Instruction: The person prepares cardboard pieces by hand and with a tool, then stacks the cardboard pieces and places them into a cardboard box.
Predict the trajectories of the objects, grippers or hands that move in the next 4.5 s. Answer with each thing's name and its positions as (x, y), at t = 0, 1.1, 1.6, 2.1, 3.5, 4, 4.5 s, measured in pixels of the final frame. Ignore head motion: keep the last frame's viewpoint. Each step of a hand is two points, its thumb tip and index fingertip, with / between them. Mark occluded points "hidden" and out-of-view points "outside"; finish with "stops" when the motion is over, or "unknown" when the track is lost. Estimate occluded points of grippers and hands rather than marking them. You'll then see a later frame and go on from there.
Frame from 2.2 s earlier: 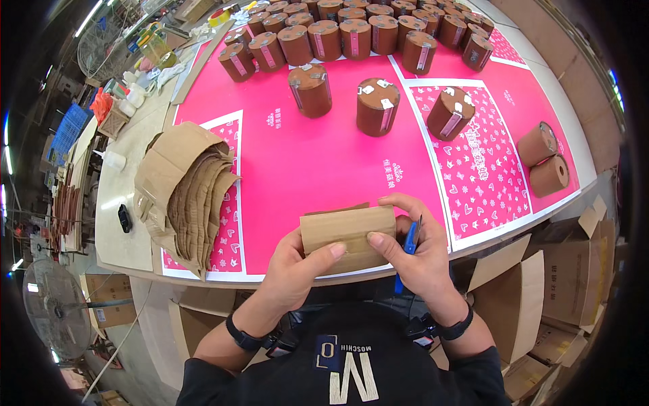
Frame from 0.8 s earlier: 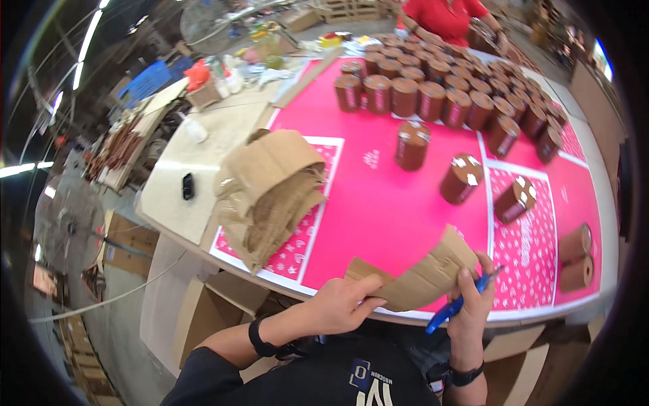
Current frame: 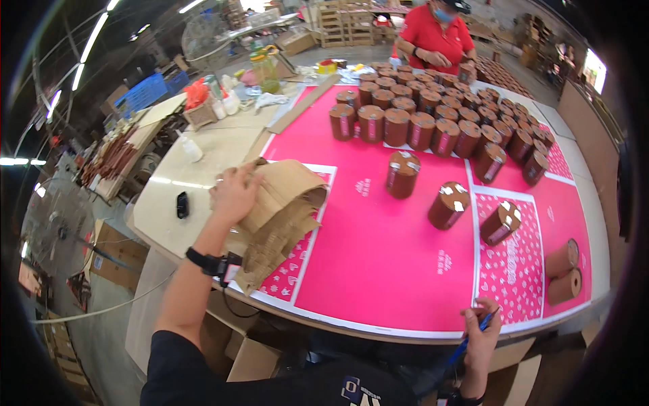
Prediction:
blue utility knife: (475, 333) (540, 327) (444, 326) (424, 329) (422, 318) (423, 318) (421, 325)
taped cardboard wrapper: (251, 168) hidden hidden hidden (286, 132) stops
taped cardboard wrapper: (561, 288) (525, 299) (388, 299) (390, 317) (405, 318) stops
brown cylinder with tape tabs: (574, 283) (541, 294) hidden hidden hidden hidden hidden
left hand: (260, 179)/(249, 167) (383, 330)/(401, 284) (383, 282)/(376, 272) (382, 300)/(374, 287) (400, 287)/(399, 287) stops
right hand: (467, 310)/(478, 299) (522, 314)/(541, 292) (424, 326)/(438, 297) (412, 336)/(420, 315) (420, 321)/(423, 314) (420, 321)/(427, 311) (416, 328)/(423, 318)

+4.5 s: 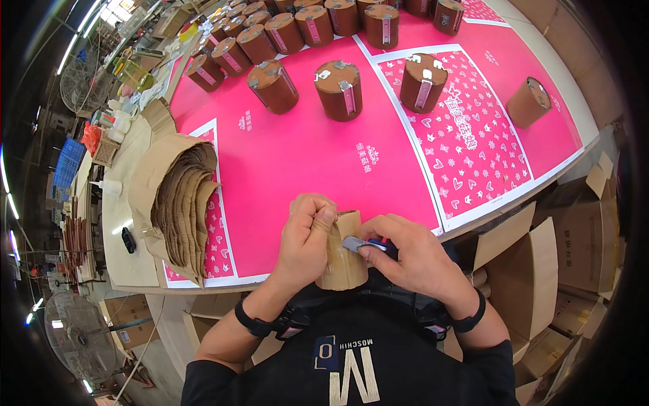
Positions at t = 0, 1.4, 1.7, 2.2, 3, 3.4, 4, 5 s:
blue utility knife: (371, 246) (436, 245) (400, 151) (431, 169) (525, 154) (548, 151) (408, 242) (393, 271)
taped cardboard wrapper: (343, 254) (281, 152) (237, 202) (232, 202) (229, 206) (228, 212) stops
taped cardboard wrapper: (526, 105) (526, 105) (526, 105) (526, 105) (526, 105) (528, 115) (344, 280) (335, 256)
brown cylinder with tape tabs: hidden (426, 224) (384, 148) (403, 116) (380, 98) stops
brown cylinder with tape tabs: (538, 93) (538, 93) (538, 93) (538, 93) (538, 93) (540, 100) (362, 239) hidden
left hand: (328, 208)/(331, 213) (232, 246)/(229, 208) (260, 266)/(261, 245) (256, 259)/(241, 250) (264, 259)/(254, 258) (295, 251)/(287, 244) (348, 227)/(366, 196) (330, 219)/(332, 208)
right hand: (366, 252)/(369, 236) (413, 256)/(458, 176) (383, 177)/(398, 109) (427, 98)/(410, 107) (410, 114)/(432, 68) (526, 100)/(555, 88) (383, 256)/(376, 193) (372, 252)/(371, 227)

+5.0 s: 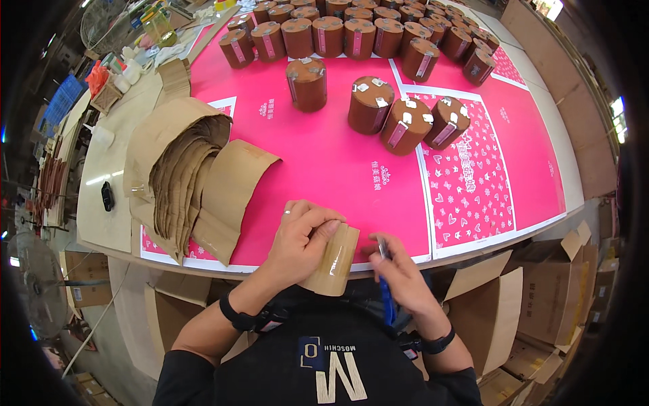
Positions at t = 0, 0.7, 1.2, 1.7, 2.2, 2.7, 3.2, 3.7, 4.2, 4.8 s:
blue utility knife: (385, 284) (377, 248) (383, 246) (380, 255) (373, 297) (480, 221) stops
taped cardboard wrapper: (332, 261) (330, 266) (328, 265) (329, 265) (339, 263) (337, 261) (354, 256) (350, 257) (326, 263) (275, 222)
brown cylinder with tape tabs: hidden hidden hidden hidden (344, 257) (344, 235) (343, 210) (350, 219) (347, 218) (386, 189)
left hand: (333, 225)/(336, 215) (334, 227)/(334, 224) (334, 225)/(333, 225) (335, 225)/(332, 226) (325, 211)/(326, 215) (332, 284)/(308, 211) (306, 215)/(311, 189) (319, 210)/(328, 195) (311, 228)/(320, 206) (241, 224)/(254, 210)
right hand: (366, 263)/(366, 240) (359, 257)/(367, 245) (360, 253)/(366, 241) (356, 262)/(362, 249) (358, 297)/(359, 281) (395, 255)/(405, 215) (380, 233)/(378, 197) (375, 236)/(383, 195) (346, 257)/(350, 187) (394, 197)/(400, 174)

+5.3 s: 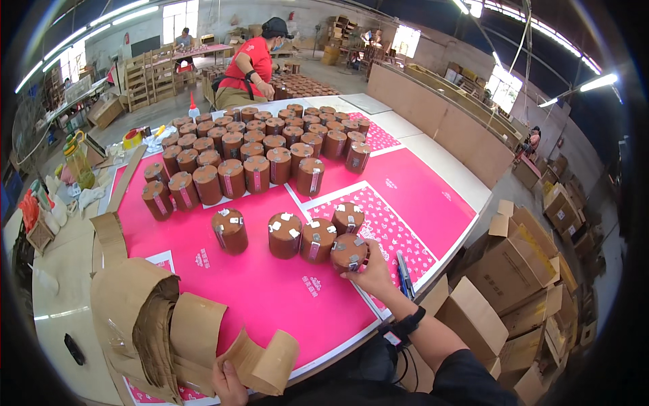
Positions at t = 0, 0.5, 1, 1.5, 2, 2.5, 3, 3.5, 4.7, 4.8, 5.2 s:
taped cardboard wrapper: (260, 363) (269, 358) (272, 355) (261, 355) (262, 362) (276, 354) (277, 353) (282, 359) (282, 351) (283, 353) (282, 359)
brown cylinder with tape tabs: (317, 240) (317, 240) (317, 240) (323, 198) (326, 174) (318, 160) (318, 160) (318, 160) (318, 160) (318, 160) hidden
brown cylinder with tape tabs: (349, 253) (347, 181) (339, 152) (339, 152) (339, 152) (339, 152) (339, 152) (339, 152) (339, 152) (339, 152) hidden
brown cylinder with tape tabs: (348, 218) (341, 164) (343, 145) (343, 145) (343, 145) (343, 145) (343, 145) hidden hidden hidden hidden
brown cylinder with tape tabs: (285, 234) (285, 234) (285, 234) (285, 234) (285, 234) (316, 209) (334, 171) (340, 164) stops
brown cylinder with tape tabs: (230, 230) (230, 230) (230, 230) (230, 230) (230, 230) (230, 230) (230, 230) (230, 230) (253, 182) (249, 179) (245, 181)
left hand: (225, 360)/(226, 352) (233, 372)/(235, 366) (232, 375)/(235, 371) (226, 371)/(223, 367) (232, 368)/(230, 365) (241, 360)/(236, 357) (245, 369)/(240, 364) (254, 378)/(247, 368) (252, 377)/(244, 367) (252, 380)/(244, 369) (248, 370)/(242, 366)
right hand: (340, 276)/(358, 242) (340, 201)/(359, 184) (328, 200)/(349, 182) (323, 209)/(319, 187) (307, 194)/(321, 163) (312, 224)/(311, 195) (329, 189)/(334, 161) (266, 194)/(276, 164) (244, 202)/(269, 174) (240, 198)/(265, 171) (252, 253)/(253, 229)

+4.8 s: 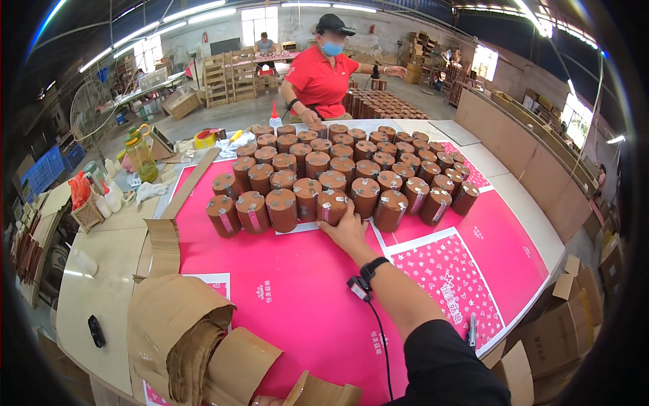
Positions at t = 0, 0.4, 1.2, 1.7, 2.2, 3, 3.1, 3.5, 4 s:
taped cardboard wrapper: (241, 365) (241, 365) (243, 361) (274, 381) (292, 401) hidden hidden hidden hidden
taped cardboard wrapper: (322, 392) (320, 400) outside (320, 393) (322, 390) outside outside outside outside
left hand: outside/(276, 399) (281, 402)/(276, 397) (267, 381)/(245, 366) (279, 364)/(257, 337) (312, 398)/(315, 376) outside/(314, 397) outside/(310, 399) outside outside
right hand: (319, 225)/(351, 199) (324, 298)/(330, 269) outside/(355, 382) (338, 382)/(330, 375) (348, 369)/(346, 358) (360, 375)/(361, 341) (354, 385)/(348, 357) outside/(350, 394) outside/(341, 403)

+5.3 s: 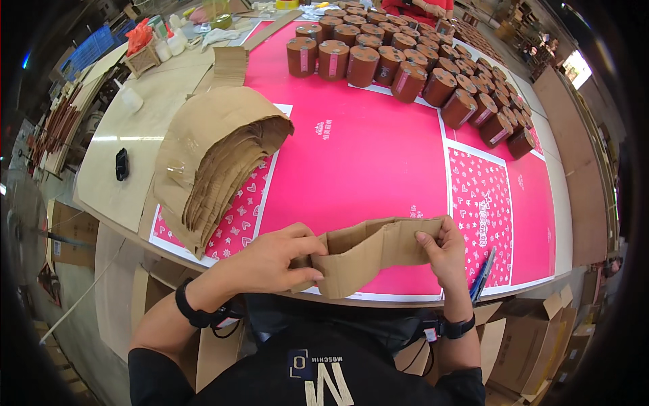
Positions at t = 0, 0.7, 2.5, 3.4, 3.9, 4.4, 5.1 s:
taped cardboard wrapper: (229, 67) (229, 67) (229, 85) (376, 238) (356, 247) (346, 251) (346, 249)
taped cardboard wrapper: (370, 252) (356, 243) (353, 249) (301, 241) hidden hidden hidden
left hand: (318, 277)/(319, 253) (298, 232)/(294, 220) (211, 111)/(203, 117) (316, 280)/(327, 264) (318, 290)/(327, 271) (369, 298)/(380, 263) (385, 278)/(386, 249)
right hand: (417, 233)/(423, 223) (411, 232)/(422, 218) (356, 256)/(349, 238) (382, 233)/(377, 210) (407, 240)/(410, 213) (408, 254)/(425, 219) (403, 275)/(405, 248)

